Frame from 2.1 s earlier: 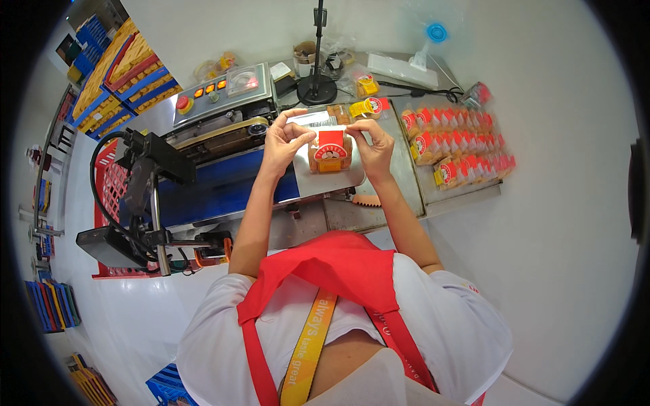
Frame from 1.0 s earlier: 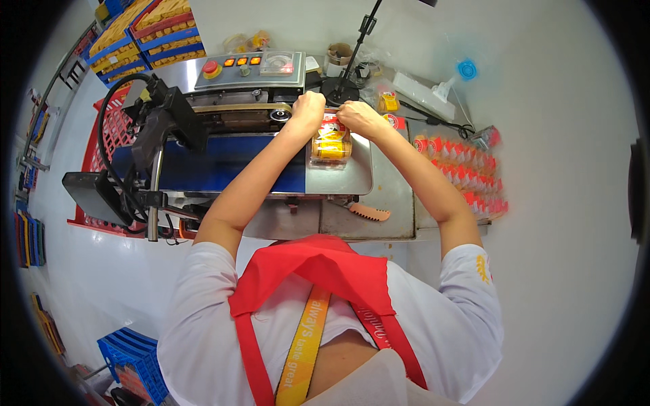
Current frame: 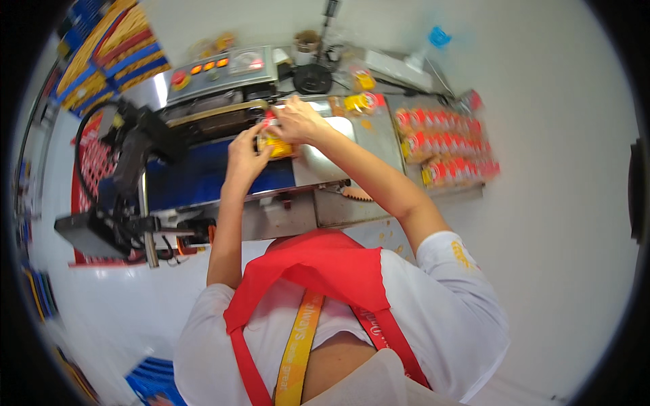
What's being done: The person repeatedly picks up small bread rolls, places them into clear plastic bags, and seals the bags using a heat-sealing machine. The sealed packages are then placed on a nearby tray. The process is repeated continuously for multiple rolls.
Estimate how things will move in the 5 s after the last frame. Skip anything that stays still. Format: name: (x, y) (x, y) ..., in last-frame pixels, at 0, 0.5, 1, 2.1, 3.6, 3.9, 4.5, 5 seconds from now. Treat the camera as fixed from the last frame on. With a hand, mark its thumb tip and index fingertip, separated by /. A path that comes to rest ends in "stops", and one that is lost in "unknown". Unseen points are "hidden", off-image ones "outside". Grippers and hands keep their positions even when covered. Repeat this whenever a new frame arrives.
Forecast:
clear bag of bread rolls with red and yellow label: (277, 140) (249, 143) (227, 146) (183, 167) hidden hidden hidden hidden
clear bag of bread rolls with red and yellow label: (433, 175) (433, 175) (431, 172) (388, 136) (327, 113) (330, 118) (331, 127) (310, 129)
left hand: (269, 146)/(261, 123) (236, 151)/(230, 131) (217, 156)/(210, 141) (362, 99)/(367, 96) (307, 111)/(300, 97) (305, 104)/(305, 99) (307, 104)/(307, 100) (284, 103)/(283, 99)
right hand: (267, 132)/(279, 113) (437, 169)/(447, 162) (443, 175)/(446, 172) (400, 104)/(389, 102) (334, 117)/(342, 107) (340, 105)/(341, 103) (339, 106)/(337, 102) (312, 104)/(319, 100)

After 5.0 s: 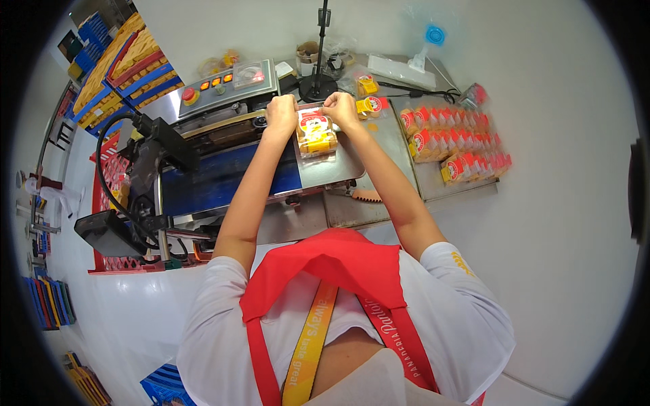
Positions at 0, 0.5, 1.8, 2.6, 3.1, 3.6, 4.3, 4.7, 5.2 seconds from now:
clear bag of bread rolls with red and yellow label: (316, 134) (315, 137) (213, 164) (213, 164) (213, 164) (213, 164) (213, 164) hidden hidden
clear bag of bread rolls with red and yellow label: (452, 171) (452, 171) (430, 146) (354, 122) (331, 120) (329, 128) (327, 130) (327, 132) (318, 136)
left hand: (293, 112)/(292, 108) (291, 119)/(295, 114) (367, 170)/(364, 130) (333, 103)/(351, 113) (319, 129)/(306, 109) (313, 119)/(310, 115) (312, 118)/(313, 114) (311, 116)/(305, 116) (299, 114)/(293, 110)
right hand: (320, 112)/(327, 107) (300, 122)/(302, 115) (437, 126)/(442, 133) (384, 93)/(380, 83) (339, 129)/(353, 112) (347, 115)/(346, 113) (347, 114)/(344, 114) (345, 115)/(346, 112) (327, 110)/(337, 101)

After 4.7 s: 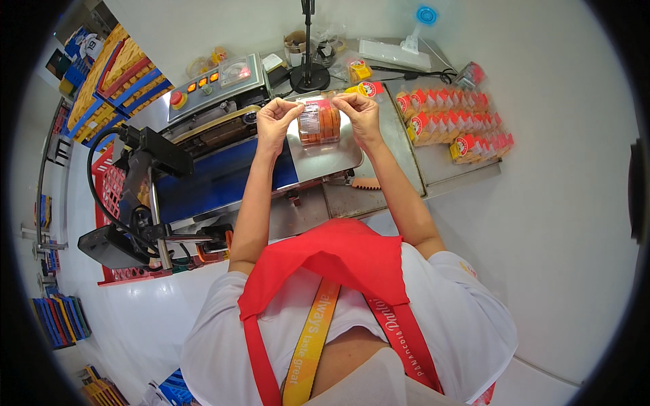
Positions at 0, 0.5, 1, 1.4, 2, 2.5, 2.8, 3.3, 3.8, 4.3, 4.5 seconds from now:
clear bag of bread rolls with red and yellow label: (319, 123) (311, 127) (310, 127) (304, 132) (261, 145) (230, 154) stops
clear bag of bread rolls with red and yellow label: (461, 148) (461, 148) (461, 148) (461, 148) (461, 148) (461, 143) (405, 109) (339, 96) (319, 110) (317, 111) (317, 119)
left hand: (301, 108)/(295, 108) (289, 106)/(283, 103) (284, 108)/(287, 103) (287, 134)/(280, 117) (252, 157)/(242, 134) (297, 148)/(290, 119) (399, 128)/(392, 87) (315, 86)/(335, 84) (308, 111)/(300, 103) (303, 102)/(300, 101) (301, 109)/(299, 108)
right hand: (336, 103)/(337, 101) (318, 100)/(328, 90) (307, 104)/(311, 103) (287, 117)/(290, 109) (416, 104)/(424, 98) (462, 117)/(466, 121) (415, 75)/(415, 88) (361, 88)/(405, 49) (338, 103)/(342, 101) (331, 93)/(333, 94) (332, 102)/(332, 102)

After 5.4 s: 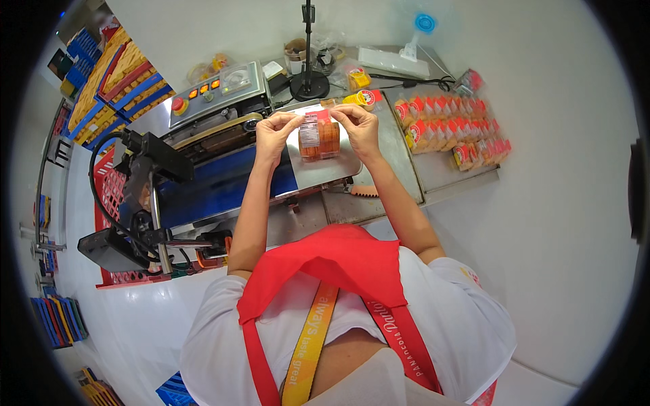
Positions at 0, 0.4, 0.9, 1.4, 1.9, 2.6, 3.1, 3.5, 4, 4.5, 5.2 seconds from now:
clear bag of bread rolls with red and yellow label: (319, 136) (313, 145) (308, 135) (274, 141) (264, 149) (221, 169) (221, 169) (221, 169) (221, 169) (221, 169) hidden
clear bag of bread rolls with red and yellow label: (415, 135) (415, 135) (415, 135) (415, 135) (418, 135) (362, 109) (323, 110) (318, 118) (317, 134) (314, 140) (309, 134)
left hand: (302, 120)/(300, 118) (296, 121)/(285, 115) (288, 115)/(290, 111) (275, 154)/(265, 132) (251, 161)/(241, 141) (346, 99)/(349, 90) (308, 120)/(301, 99) (302, 115)/(298, 105) (300, 120)/(299, 117) (299, 125)/(294, 125) (285, 113)/(287, 110)
right hand: (333, 114)/(332, 112) (325, 113)/(340, 101) (309, 112)/(313, 107) (265, 132)/(270, 119) (423, 124)/(428, 125) (381, 78)/(388, 49) (335, 121)/(352, 99) (335, 111)/(338, 105) (332, 115)/(332, 112) (333, 122)/(334, 120) (313, 108)/(315, 104)

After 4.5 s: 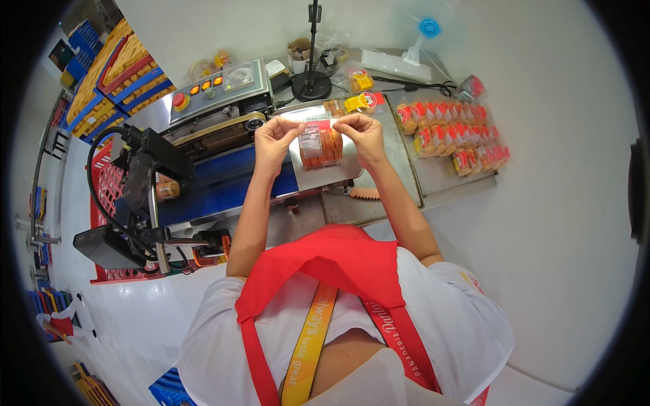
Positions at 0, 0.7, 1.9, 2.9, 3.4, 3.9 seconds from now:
clear bag of bread rolls with red and yellow label: (320, 143) (312, 135) (262, 149) (205, 176) stops
clear bag of bread rolls with red and yellow label: (425, 141) (425, 141) (426, 143) (318, 99) (314, 123) (314, 133)
left hand: (302, 127)/(297, 126) (287, 113)/(289, 110) (247, 161)/(240, 142) (292, 100)/(309, 90) (298, 119)/(294, 109) (295, 122)/(292, 120)
right hand: (336, 124)/(337, 122) (315, 110)/(318, 106) (427, 135)/(432, 133) (339, 107)/(383, 62) (329, 113)/(332, 106) (326, 118)/(328, 116)

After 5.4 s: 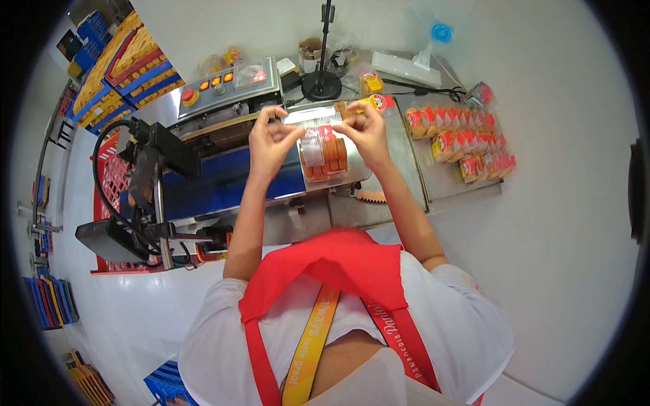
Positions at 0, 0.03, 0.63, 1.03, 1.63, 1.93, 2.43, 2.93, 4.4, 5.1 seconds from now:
clear bag of bread rolls with red and yellow label: (323, 153) (323, 153) (315, 139) (314, 138) (278, 144) (265, 149) (240, 156) (240, 156) (240, 156) hidden
clear bag of bread rolls with red and yellow label: (415, 123) (415, 123) (415, 123) (415, 123) (415, 123) (415, 122) (405, 111) (364, 116) (326, 126) (330, 142)
left hand: (302, 128)/(290, 118) (302, 125)/(286, 115) (295, 114)/(293, 111) (293, 116)/(295, 113) (267, 155)/(261, 135) (252, 159)/(245, 140) (323, 155)/(313, 127) (363, 126)/(356, 105) (314, 122)/(305, 111) (312, 137)/(310, 132)
right hand: (334, 126)/(345, 112) (332, 124)/(343, 110) (315, 111)/(322, 110) (301, 124)/(307, 115) (281, 125)/(280, 114) (409, 111)/(416, 102) (413, 96)/(422, 99) (379, 109)/(387, 95) (343, 121)/(346, 112) (345, 124)/(348, 123)

